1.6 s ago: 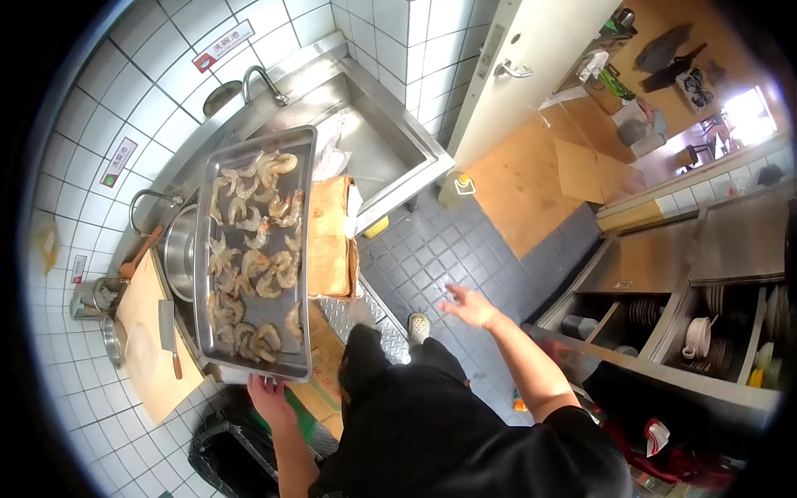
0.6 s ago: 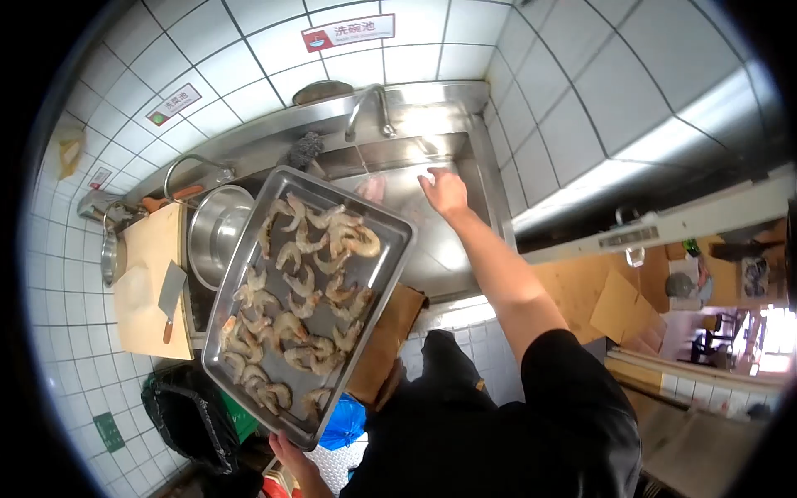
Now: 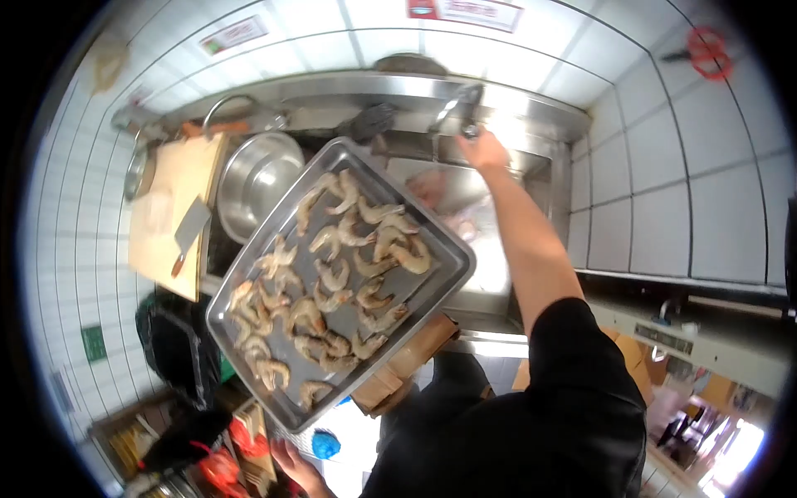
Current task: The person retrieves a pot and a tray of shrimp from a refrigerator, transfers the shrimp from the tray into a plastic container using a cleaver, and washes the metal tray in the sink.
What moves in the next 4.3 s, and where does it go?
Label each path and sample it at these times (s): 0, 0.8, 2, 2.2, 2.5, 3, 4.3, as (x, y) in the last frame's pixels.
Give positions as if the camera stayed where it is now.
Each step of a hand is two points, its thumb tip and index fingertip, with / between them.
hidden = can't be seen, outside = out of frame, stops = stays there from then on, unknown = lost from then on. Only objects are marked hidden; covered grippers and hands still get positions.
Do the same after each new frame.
rectangular metal tray: (339, 281) (339, 281) (346, 270) (346, 269) (344, 269) (342, 265) (328, 259)
cleaver with wooden handle: (191, 230) (191, 230) (195, 220) (191, 223) (165, 280) (173, 346) (203, 437)
pile of raw shrimp: (326, 284) (326, 284) (326, 284) (326, 284) (326, 284) (326, 284) (320, 268)
left hand: (284, 442)/(271, 435) (253, 432)/(249, 424) (194, 251)/(192, 244) (195, 253)/(194, 246) (165, 308)/(165, 295) (157, 351)/(167, 346) (191, 429)/(193, 419)
right hand: (462, 139)/(484, 133) (411, 422)/(433, 400) (313, 395)/(341, 392) (310, 390)/(329, 382) (311, 396)/(321, 382) (306, 397)/(320, 379) (302, 401)/(321, 384)

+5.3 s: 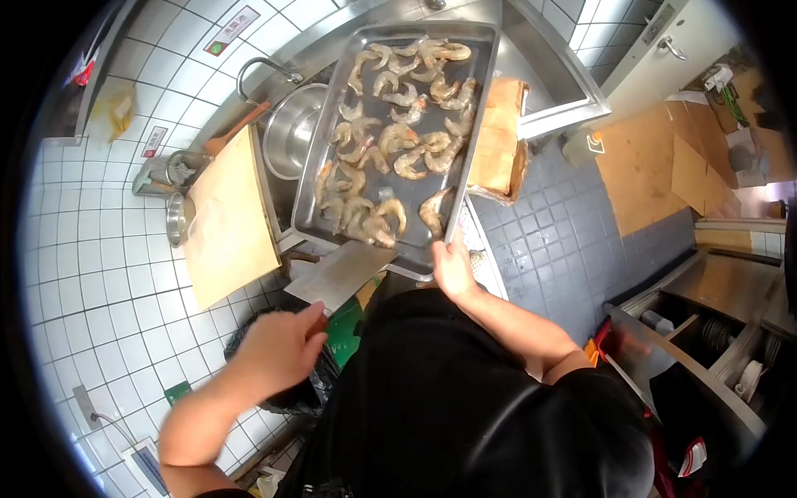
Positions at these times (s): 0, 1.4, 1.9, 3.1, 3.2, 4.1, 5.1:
rectangular metal tray: (396, 143) (391, 139) (391, 140) (388, 147) (388, 144) (391, 135) (388, 160)
cleaver with wooden handle: (339, 276) (395, 154) (399, 115) (358, 176) (348, 155) (345, 87) (280, 161)
pile of raw shrimp: (394, 139) (385, 110) (393, 106) (377, 137) (380, 137) (387, 130) (401, 161)
left hand: (323, 334)/(320, 313) (408, 206)/(401, 178) (419, 136)/(410, 117) (326, 243)/(327, 216) (315, 223)/(317, 199) (325, 117)/(328, 105) (269, 224)/(265, 206)
right hand: (438, 243)/(451, 212) (435, 250)/(442, 216) (435, 250)/(441, 221) (436, 255)/(443, 222) (437, 253)/(444, 221) (436, 250)/(440, 219) (449, 274)/(448, 253)

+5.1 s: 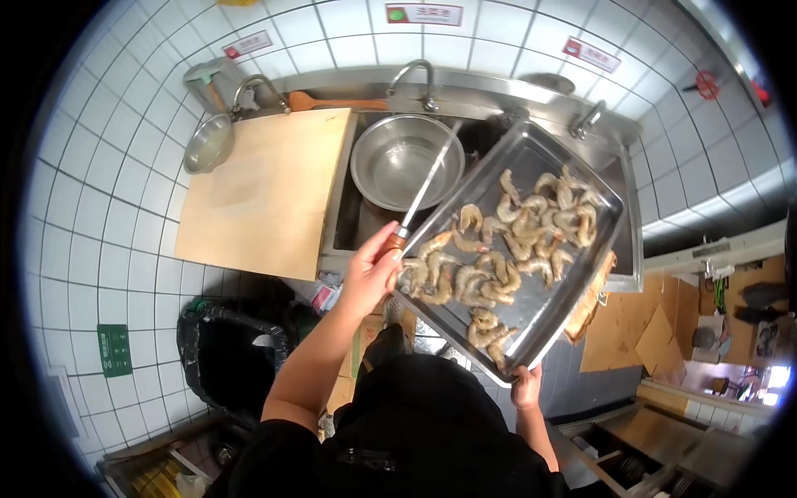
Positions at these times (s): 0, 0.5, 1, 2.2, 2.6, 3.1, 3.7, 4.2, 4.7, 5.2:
rectangular metal tray: (508, 247) (507, 242) (508, 250) (511, 255) (508, 243) (524, 231) (505, 254) (233, 237) (172, 282) (166, 276)
cleaver with wooden handle: (427, 184) (334, 182) (368, 210) (313, 161) stops
pile of raw shrimp: (508, 249) (509, 257) (508, 257) (523, 268) (520, 253) (494, 234) (489, 242) (297, 208) (219, 259) (218, 224)
left hand: (398, 253)/(397, 226) (313, 235)/(312, 216) (343, 276)/(339, 251) (270, 205)/(265, 200) (284, 217)/(260, 203) (412, 276)/(419, 264) (382, 340)/(387, 302) (182, 361)/(182, 330) (131, 369)/(130, 363) (119, 358)/(121, 346)
right hand: (517, 370)/(521, 352) (517, 364)/(520, 349) (516, 373)/(521, 353) (519, 374)/(524, 358) (517, 361)/(523, 348) (539, 331)/(547, 317) (564, 347)/(573, 308) (329, 269)/(328, 225) (222, 218)/(218, 231) (209, 203)/(217, 215)

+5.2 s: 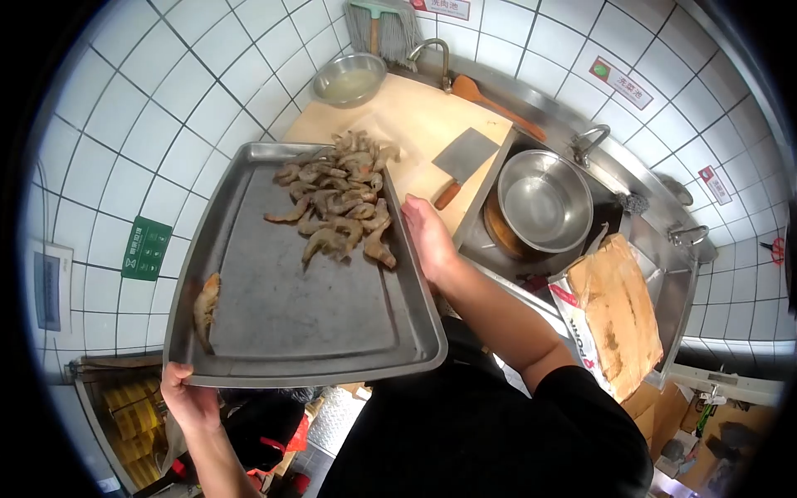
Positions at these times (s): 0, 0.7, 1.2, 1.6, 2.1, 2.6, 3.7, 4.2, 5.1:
rectangular metal tray: (301, 271) (300, 216) (286, 173) (272, 191) (274, 188) (257, 188) (508, 193) (507, 196) (502, 199)
pile of raw shrimp: (336, 193) (360, 158) (379, 149) stops
left hand: (181, 369)/(185, 351) (102, 268)/(119, 250) (81, 133)/(108, 141) (87, 121)/(113, 138) (86, 128)/(112, 145) (66, 256)/(75, 246) (410, 250)/(415, 229) (421, 258)/(423, 236) (421, 262)/(426, 244)
right hand: (410, 192)/(387, 200) (420, 163)/(389, 184) (417, 174)/(384, 177) (407, 173)/(375, 190) (409, 169)/(392, 186) (385, 173)/(354, 186) (598, 180)/(588, 186) (587, 143)/(585, 147) (579, 146)/(576, 156)

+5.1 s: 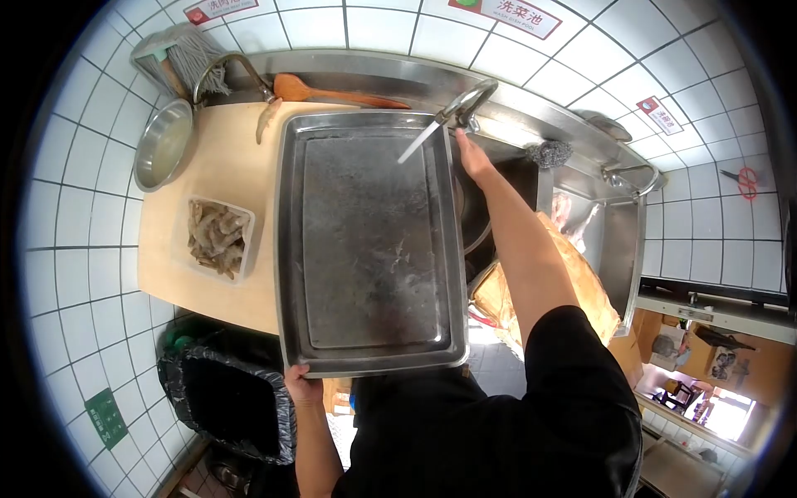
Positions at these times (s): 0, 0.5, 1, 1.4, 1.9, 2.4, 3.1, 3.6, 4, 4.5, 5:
rectangular metal tray: (370, 243) (370, 242) (368, 244) (368, 247) (360, 246) (349, 249) (347, 254) (360, 238) (366, 222) (352, 224) (356, 235)
curved metal faucet with lever: (468, 105) (470, 105) (471, 106) (471, 106) (471, 106) (471, 106) (471, 106) (471, 106) (471, 93) (471, 87) (484, 94)
left hand: (304, 369)/(302, 339) (305, 370)/(300, 339) (304, 371)/(300, 342) (301, 367)/(298, 338) (298, 369)/(292, 338) (287, 376)/(282, 342) (271, 382)/(264, 348) (286, 377)/(281, 344) (296, 377)/(290, 340) (290, 380)/(284, 344) (281, 381)/(277, 348)
right hand: (459, 129)/(460, 136) (486, 124)/(466, 131) (459, 158)/(454, 168) (451, 220)/(451, 205) (452, 218)/(453, 203) (444, 212)/(446, 197) (444, 219)/(444, 205) (481, 163)/(462, 166) (474, 111)/(483, 116) (472, 115)/(485, 109) (478, 140)/(487, 137)

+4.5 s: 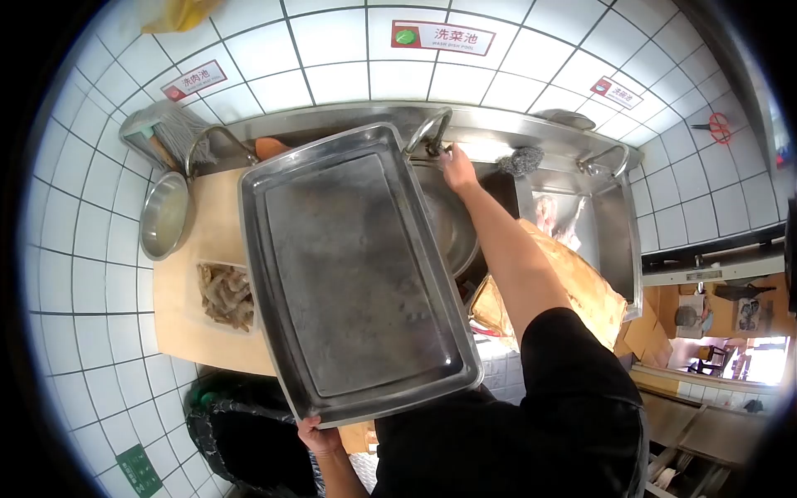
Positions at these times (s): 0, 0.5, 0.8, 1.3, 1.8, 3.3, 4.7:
rectangular metal tray: (352, 274) (357, 283) (352, 298) (348, 331) (309, 351) (315, 350) (310, 342)
left hand: (315, 420)/(306, 389) (308, 423)/(300, 393) (292, 417)/(287, 390) (261, 416)/(263, 394) (205, 397)/(210, 377) (196, 378)/(200, 354) (141, 362)/(151, 313)
right hand: (443, 155)/(454, 145) (452, 177)/(461, 171) (436, 309)/(428, 296) (423, 364)/(424, 341) (368, 409)/(374, 391) (356, 420)/(366, 404) (348, 403)/(354, 387)

